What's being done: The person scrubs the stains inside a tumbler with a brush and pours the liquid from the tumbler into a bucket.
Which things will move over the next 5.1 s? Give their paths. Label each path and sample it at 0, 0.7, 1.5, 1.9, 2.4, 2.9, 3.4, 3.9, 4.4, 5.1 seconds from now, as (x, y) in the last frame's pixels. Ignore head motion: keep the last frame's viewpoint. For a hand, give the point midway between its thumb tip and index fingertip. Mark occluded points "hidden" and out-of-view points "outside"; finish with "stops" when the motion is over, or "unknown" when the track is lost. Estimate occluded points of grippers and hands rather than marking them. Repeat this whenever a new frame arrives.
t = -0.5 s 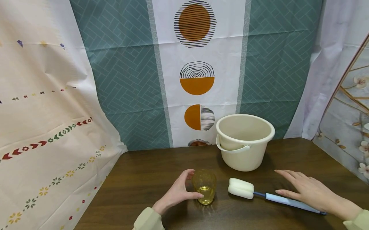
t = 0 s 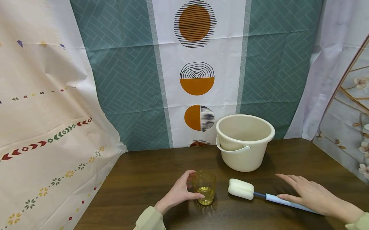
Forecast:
sponge brush with blue handle: (276, 199) (276, 199) (276, 199) (276, 199) (276, 199) (276, 199) (275, 196) (277, 184) (273, 172) (269, 159)
right hand: (277, 185) (277, 194) (277, 201) (278, 203) (279, 204) (280, 204) (280, 201) (282, 189) (281, 176) (276, 162)

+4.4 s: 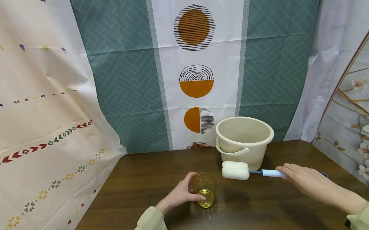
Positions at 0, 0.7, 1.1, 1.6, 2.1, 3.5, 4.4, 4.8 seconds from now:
sponge brush with blue handle: (273, 173) (268, 160) (258, 159) (245, 158) (237, 158) (220, 165) (216, 167) (216, 167)
right hand: (280, 177) (275, 163) (264, 159) (251, 154) (242, 156) (223, 162) (217, 164) (218, 163)

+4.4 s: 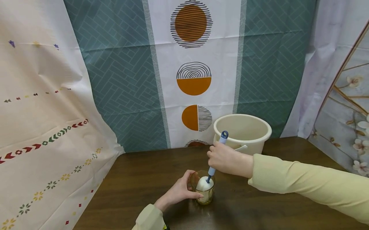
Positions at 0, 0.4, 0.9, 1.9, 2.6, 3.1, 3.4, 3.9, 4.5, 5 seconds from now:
sponge brush with blue handle: (214, 165) (214, 165) (214, 166) (216, 162) (214, 160) (215, 160) (216, 158) (217, 155) stops
right hand: (216, 162) (216, 161) (216, 162) (220, 157) (217, 157) (218, 155) (218, 153) (220, 151) stops

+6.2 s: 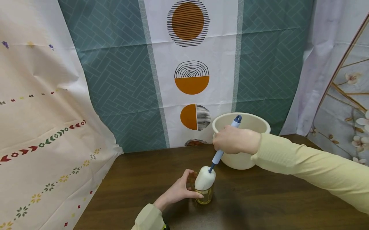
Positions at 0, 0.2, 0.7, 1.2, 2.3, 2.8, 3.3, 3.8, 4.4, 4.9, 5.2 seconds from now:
sponge brush with blue handle: (219, 155) (218, 155) (216, 153) (215, 153) (218, 155) (216, 157) (214, 160) (214, 161) stops
right hand: (223, 150) (223, 151) (222, 148) (218, 151) (220, 150) (219, 152) (217, 151) (216, 153) (217, 158) stops

